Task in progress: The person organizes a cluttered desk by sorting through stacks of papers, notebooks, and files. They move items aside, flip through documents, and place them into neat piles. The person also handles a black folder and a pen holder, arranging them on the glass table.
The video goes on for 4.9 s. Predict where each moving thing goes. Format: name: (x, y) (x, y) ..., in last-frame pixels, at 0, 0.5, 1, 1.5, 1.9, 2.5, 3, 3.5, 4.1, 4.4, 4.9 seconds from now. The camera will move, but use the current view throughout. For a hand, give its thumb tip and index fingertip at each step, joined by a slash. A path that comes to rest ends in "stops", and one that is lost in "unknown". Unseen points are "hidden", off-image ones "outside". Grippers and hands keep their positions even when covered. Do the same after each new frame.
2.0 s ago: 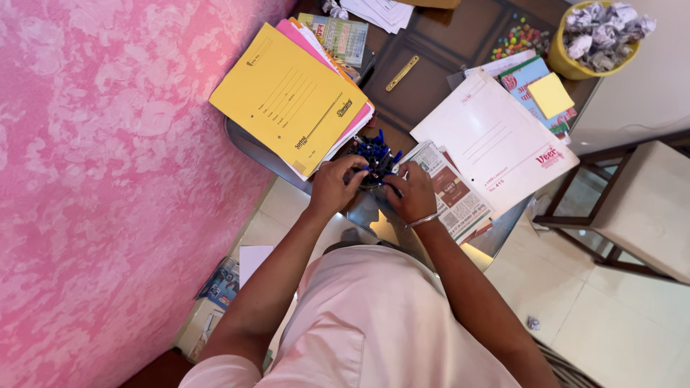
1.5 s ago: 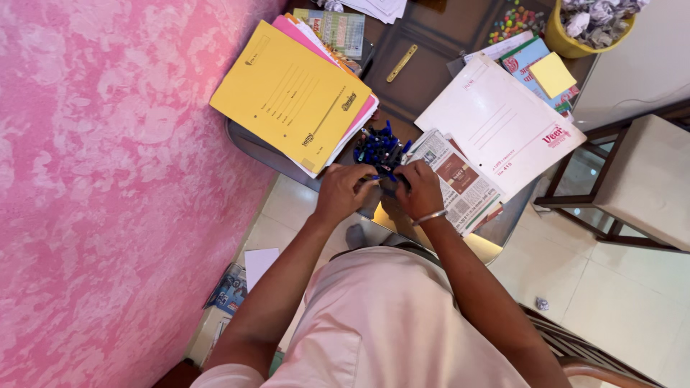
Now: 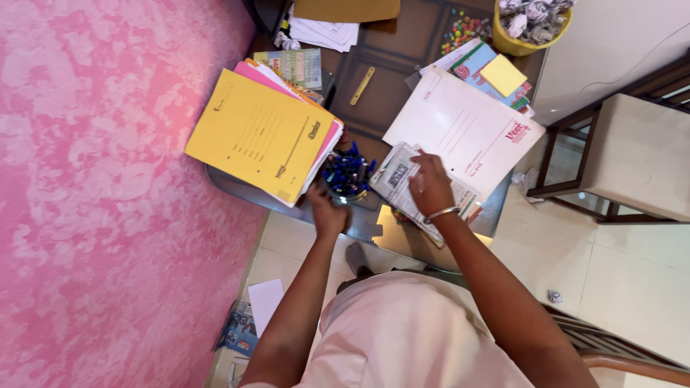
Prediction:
bundle of folded newspapers: (420, 192) (416, 193) (411, 188) (413, 184) (425, 192) (402, 111) stops
white file folder with black inside: (464, 134) (463, 129) (473, 142) (437, 154) (420, 162) (425, 170) (438, 168) (442, 153) stops
stack of notebooks with blue cover on top: (488, 78) (488, 78) (488, 78) (488, 78) (488, 78) (488, 78) (488, 78) (501, 88) (478, 93) (482, 93) (484, 88)
left hand: (345, 204)/(318, 181) (412, 204)/(400, 203) (408, 200)/(396, 194) (410, 201)/(389, 192) (421, 217)/(410, 207) (421, 208)/(393, 210) (440, 211)/(413, 211) (501, 175)/(479, 155) (471, 131)/(448, 136) (481, 113)/(463, 131) (559, 2)/outside
right hand: (412, 181)/(413, 162) (500, 165)/(527, 134) (519, 150)/(519, 138) (480, 199)/(475, 182) (501, 192)/(494, 181) (495, 158)/(487, 153) (512, 146)/(506, 143) (533, 107)/(543, 78) (530, 93)/(532, 87) (528, 87)/(518, 102) outside

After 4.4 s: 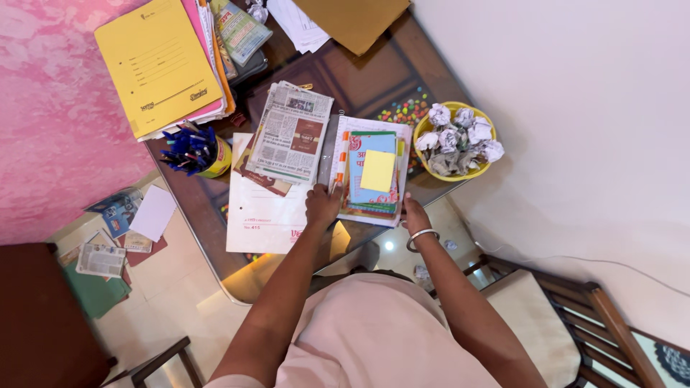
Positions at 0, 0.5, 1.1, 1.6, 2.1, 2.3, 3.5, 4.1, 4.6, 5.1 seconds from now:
yellow bin of crumpled paper: (454, 141) (453, 139) (459, 135) (454, 133) (454, 133) (454, 133) (454, 133) (454, 133) (445, 144) (440, 134)
crumpled white paper ball: (257, 12) (257, 12) (257, 12) (257, 12) outside (242, 2) (333, 59) (430, 127) hidden hidden
left hand: (340, 185)/(325, 190) (423, 137)/(419, 112) (455, 139)/(442, 111) (359, 72)/(351, 62) (261, 9)/outside (255, 2)/outside (339, 62)/(338, 41) (450, 112)/(440, 99) (456, 133)/(449, 103) (377, 80)/(367, 72)
right hand: (407, 195)/(400, 202) (472, 145)/(510, 137) (456, 144)/(485, 128) (417, 94)/(425, 76) (308, 27)/(301, 21) (316, 28)/(306, 20) (396, 95)/(394, 88) (485, 140)/(488, 128) (453, 152)/(472, 118) (481, 120)/(492, 98)

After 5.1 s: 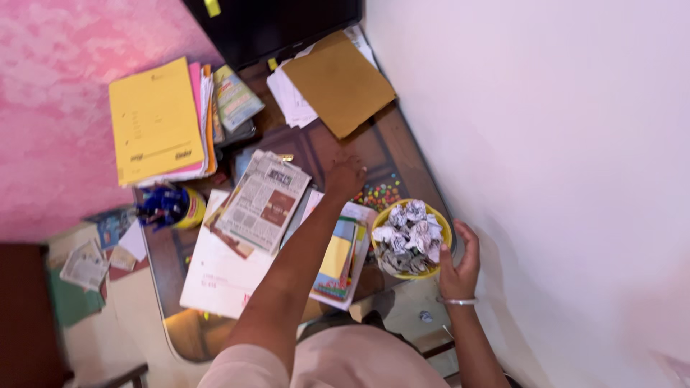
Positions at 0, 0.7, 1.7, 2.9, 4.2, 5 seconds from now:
yellow bin of crumpled paper: (411, 239) (429, 238) (429, 238) (429, 238) (429, 238) (420, 244)
large brown envelope: (339, 84) (344, 95) (333, 259) (162, 109) stops
small dark red scrap: (229, 181) (229, 181) (229, 181) hidden (349, 186) (407, 222)
crumpled grey paper scrap: hidden (367, 122) (367, 122) (367, 122) (380, 200) hidden
left hand: (364, 171)/(357, 160) (296, 102)/(283, 80) (258, 293)/(261, 272) (247, 172)/(248, 176) (341, 180)/(341, 178) (394, 233)/(405, 207)
right hand: (444, 246)/(458, 226) (416, 236)/(419, 227) (341, 272)/(354, 257) (321, 214)/(322, 201) (383, 193)/(381, 189) (427, 240)/(449, 227)

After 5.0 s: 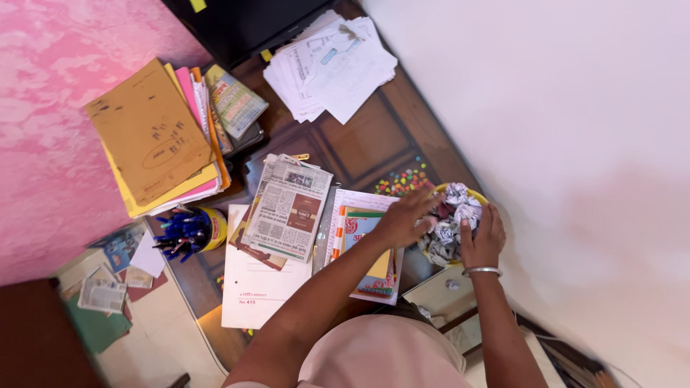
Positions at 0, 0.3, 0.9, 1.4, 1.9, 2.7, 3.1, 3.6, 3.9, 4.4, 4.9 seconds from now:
bundle of folded newspapers: (287, 209) (287, 209) (287, 208) (285, 219) (280, 235) (262, 250) (269, 232) (310, 230) (310, 228) (307, 231) (259, 202)
stack of notebooks with blue cover on top: (364, 246) (364, 246) (364, 246) (364, 246) (364, 246) (349, 249) (360, 245) (365, 241) (364, 242) (361, 244) (372, 258)
yellow sticky note pad: (379, 265) (379, 265) (379, 265) (379, 265) (379, 265) (363, 250) (372, 249) (369, 240) (368, 243) (361, 245) (395, 275)
left hand: (432, 222)/(440, 194) (418, 214)/(425, 192) (281, 231)/(245, 218) (271, 232)/(260, 220) (254, 267)/(251, 240) (247, 269)/(239, 252) (254, 254)/(250, 238) (310, 258)/(312, 246) (311, 256)/(313, 244) (303, 256)/(304, 243) (246, 230)/(240, 220)
right hand: (464, 221)/(485, 204) (477, 215)/(493, 200) (375, 224)/(374, 207) (362, 252)/(361, 242) (301, 241)/(308, 220) (356, 251)/(377, 239) (363, 252)/(386, 246) (368, 242)/(381, 241) (365, 244)/(383, 244) (358, 245)/(368, 241) (391, 276)/(387, 253)

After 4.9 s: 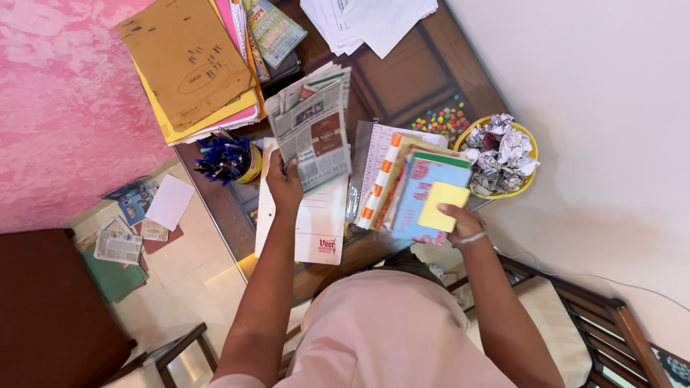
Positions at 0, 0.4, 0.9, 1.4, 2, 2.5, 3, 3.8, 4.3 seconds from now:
bundle of folded newspapers: (312, 128) (390, 179) (400, 114) stops
white file folder with black inside: (306, 207) (306, 207) (306, 207) (306, 207) (306, 207) (300, 210) (300, 177) (324, 225) (330, 247)
stack of notebooks with blue cover on top: (419, 192) (425, 183) (396, 179) (397, 179) (401, 181) (401, 171) (401, 158) stops
yellow sticky note pad: (444, 207) (451, 196) (414, 175) (412, 176) (418, 177) (420, 164) (416, 153) stops
left hand: (294, 161)/(289, 149) (375, 190)/(372, 180) (354, 180)/(345, 175) (366, 184)/(349, 178) (378, 214)/(356, 192) (285, 222)/(252, 217) (265, 202)/(256, 190) (302, 236)/(302, 223) (253, 238)/(226, 220)
right hand: (441, 208)/(434, 189) (449, 195)/(444, 179) (408, 176)/(418, 170) (408, 174)/(419, 173) (409, 180)/(422, 179) (408, 189)/(436, 174) (346, 208)/(359, 192) (340, 258)/(344, 230) (390, 284)/(391, 263)

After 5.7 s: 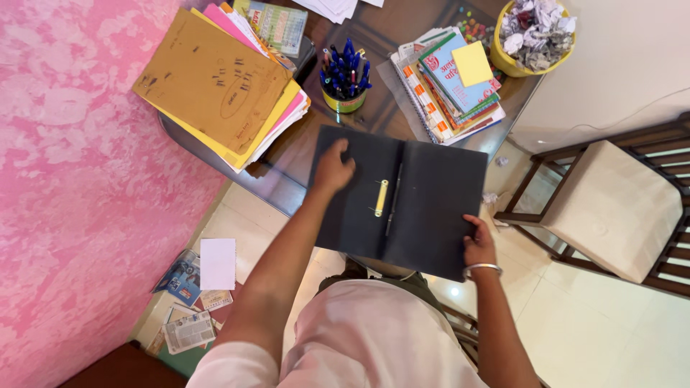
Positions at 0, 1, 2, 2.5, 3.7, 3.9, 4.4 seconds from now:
white file folder with black inside: (397, 203) (373, 187) stops
stack of white loose papers: (332, 9) (332, 9) outside (348, 1) (313, 175) stops
white sheet with blue markings: outside outside outside outside (306, 171) (295, 168) (383, 196)
left hand: (353, 161)/(346, 140) (289, 38)/(288, 36) outside outside (272, 179)/(267, 167) (261, 163)/(262, 159) (329, 205)/(327, 200)
right hand: (465, 240)/(465, 218) (398, 80)/(397, 72) (352, 33)/(355, 12) (381, 31)/(383, 7) (433, 219)/(435, 208) (438, 229)/(437, 218) (397, 216)/(398, 211)

